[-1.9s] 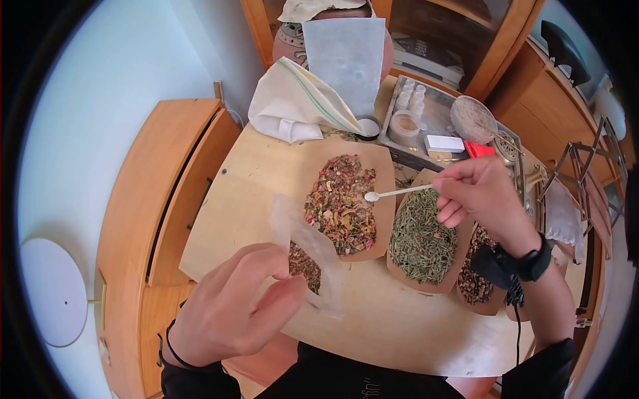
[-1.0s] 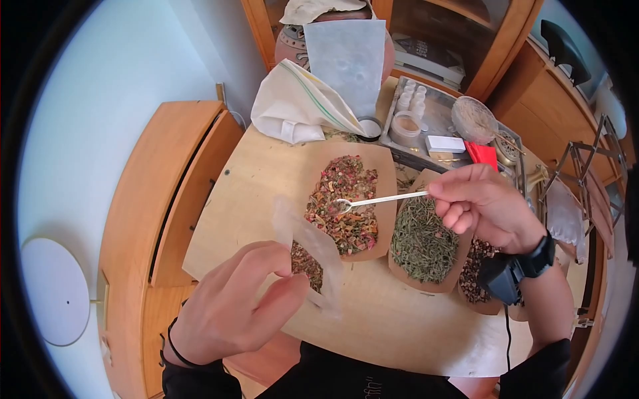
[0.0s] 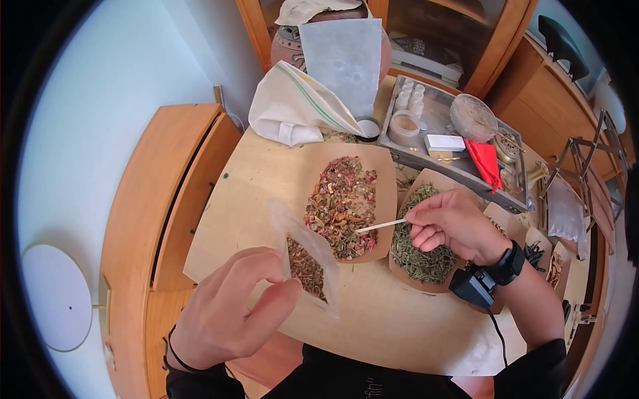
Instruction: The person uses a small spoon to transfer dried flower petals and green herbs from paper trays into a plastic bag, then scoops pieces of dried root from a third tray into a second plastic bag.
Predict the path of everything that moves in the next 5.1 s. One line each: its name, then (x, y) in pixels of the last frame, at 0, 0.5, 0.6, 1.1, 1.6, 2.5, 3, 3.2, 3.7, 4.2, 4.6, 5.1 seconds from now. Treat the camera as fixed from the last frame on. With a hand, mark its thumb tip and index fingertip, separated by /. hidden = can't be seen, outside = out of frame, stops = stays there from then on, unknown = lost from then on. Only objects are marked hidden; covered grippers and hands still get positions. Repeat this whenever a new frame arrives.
small white long-handled spoon: (380, 225) (393, 210) (398, 206) (378, 203) (368, 216) (359, 235) (390, 198) (372, 209) (378, 203) (357, 245) (358, 245) (393, 208)
translucent plastic bag with dried petals: (306, 261) (306, 262) (306, 261) (303, 264) (299, 264) (301, 266) (277, 282) (283, 277) (296, 267) (295, 270) (272, 285) (284, 278)
left hand: (271, 290)/(289, 286) (277, 288)/(292, 283) (280, 289)/(295, 283) (277, 289)/(281, 285) (266, 293)/(281, 292) (275, 291)/(274, 289) (245, 310)/(251, 305) (255, 307)/(257, 303) (269, 294)/(276, 295) (268, 299)/(264, 299) (240, 313)/(243, 313) (256, 307)/(257, 306)
right hand: (412, 214)/(407, 221) (432, 199)/(424, 207) (440, 193)/(432, 203) (432, 195)/(425, 203) (398, 204)/(396, 211) (417, 208)/(411, 215) (424, 187)/(422, 192) (403, 196)/(400, 203) (417, 192)/(410, 200) (417, 237)/(406, 238) (391, 250)/(386, 248) (429, 208)/(423, 209)

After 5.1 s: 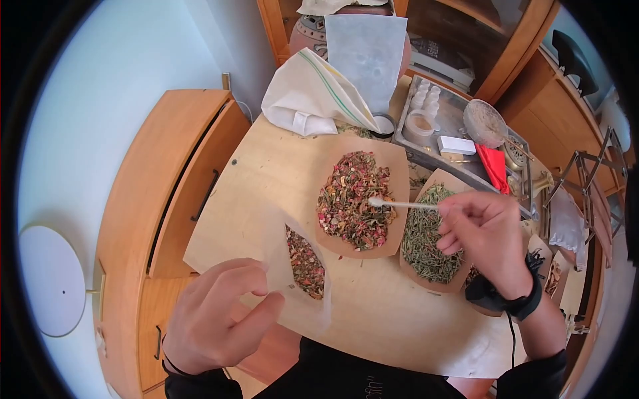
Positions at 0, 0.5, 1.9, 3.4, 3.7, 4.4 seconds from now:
small white long-handled spoon: (409, 204) (394, 205) (408, 203) (389, 192) (384, 198) (381, 238)
translucent plastic bag with dried petals: (299, 269) (318, 257) (323, 256) (322, 254) (322, 253) (322, 258)
left hand: (266, 299)/(269, 298) (290, 286)/(296, 287) (303, 282)/(306, 283) (303, 283)/(299, 284) (305, 284)/(305, 283) (298, 289)/(303, 288)
right hand: (445, 206)/(438, 207) (426, 195)/(424, 201) (441, 194)/(437, 201) (420, 184)/(416, 190) (414, 187)/(410, 195) (438, 222)/(429, 224)

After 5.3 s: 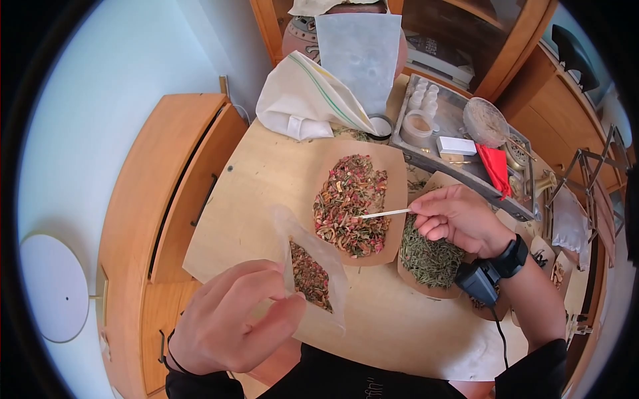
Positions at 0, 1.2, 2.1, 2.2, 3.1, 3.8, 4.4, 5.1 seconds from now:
small white long-handled spoon: (385, 213) (419, 208) (417, 253) (417, 255) (377, 287) (380, 275) (444, 263) (507, 308)
translucent plastic bag with dried petals: (310, 271) (257, 220) (313, 187) stops
left hand: (286, 300)/(291, 308) (213, 230)/(227, 223) (299, 183)/(319, 182) (302, 186)/(327, 181) (294, 292)/(298, 287) (318, 293)/(324, 285) (374, 293)/(376, 282) (407, 333)/(410, 322)
right hand: (417, 202)/(412, 210) (469, 219)/(451, 217) (436, 264)/(422, 251) (431, 268)/(418, 253) (396, 314)/(386, 300) (409, 300)/(396, 293) (442, 296)/(436, 283) (480, 351)/(488, 332)

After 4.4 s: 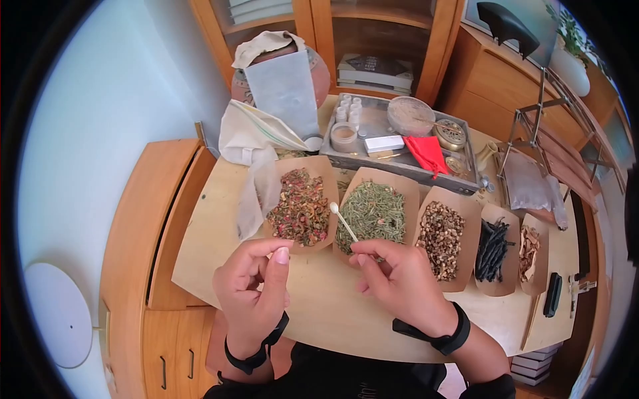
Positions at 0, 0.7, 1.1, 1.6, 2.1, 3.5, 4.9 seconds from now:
small white long-handled spoon: (346, 226) (415, 255) (415, 259) (417, 250) (416, 257) stops
translucent plastic bag: (526, 184) (526, 184) (526, 184) (526, 184) (526, 184) (430, 250) (336, 289)
left hand: (282, 251)/(286, 244) (314, 281)/(313, 271) (342, 298)/(342, 290) (351, 295)/(351, 288) (361, 267)/(362, 260) (415, 324)/(400, 210) (352, 327)/(344, 283)
right hand: (364, 261)/(358, 252) (427, 314)/(425, 291) (447, 307)/(449, 279) (435, 298)/(437, 272) (491, 270)/(496, 247) (482, 284)/(482, 279) (416, 301)/(433, 289)

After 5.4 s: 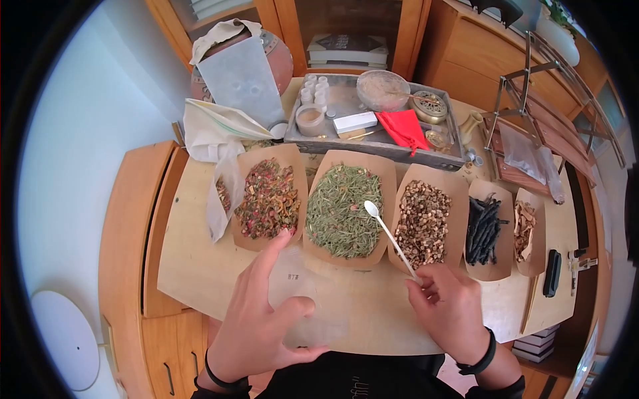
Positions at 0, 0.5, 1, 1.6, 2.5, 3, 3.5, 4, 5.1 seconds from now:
small white long-handled spoon: (393, 240) (395, 245) (392, 229) (393, 226) (373, 278) (413, 220) (388, 220) (397, 218) (396, 204)
translucent plastic bag: (303, 294) (308, 296) (303, 291) (306, 292) (317, 281) (321, 278) (324, 275) (328, 270) (318, 273)
left hand: (322, 340)/(303, 309) (321, 315)/(305, 306) (286, 317)/(306, 303) (298, 305)/(310, 294) (308, 294)/(321, 275) (311, 293)/(322, 278) (315, 286)/(322, 275) (324, 282)/(330, 273) (321, 290)/(326, 279)
right hand: (412, 285)/(422, 274) (418, 273)/(426, 262) (426, 237)/(421, 236) (432, 235)/(425, 235) (421, 284)/(415, 278) (453, 224)/(446, 223) (422, 217)/(415, 221) (440, 217)/(431, 221) (424, 198)/(419, 203)

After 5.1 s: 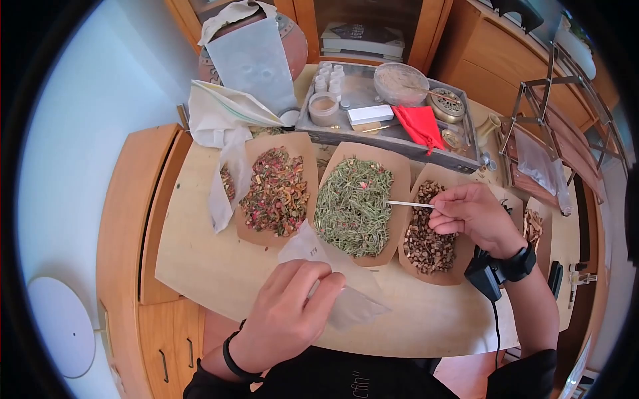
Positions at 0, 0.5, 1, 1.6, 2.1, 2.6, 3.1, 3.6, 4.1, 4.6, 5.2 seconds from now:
small white long-handled spoon: (408, 203) (409, 201) (404, 262) (410, 202) (409, 199) (411, 229) (427, 214) (404, 202) (410, 198) (408, 240) (427, 190)
right hand: (438, 201)/(433, 204) (452, 203)/(444, 205) (462, 251)/(454, 252) (442, 194)/(437, 199) (445, 195)/(439, 198) (459, 213)/(452, 217) (477, 220)/(468, 220) (434, 195)/(428, 197) (446, 193)/(439, 197) (458, 224)/(450, 227) (463, 186)/(457, 189)

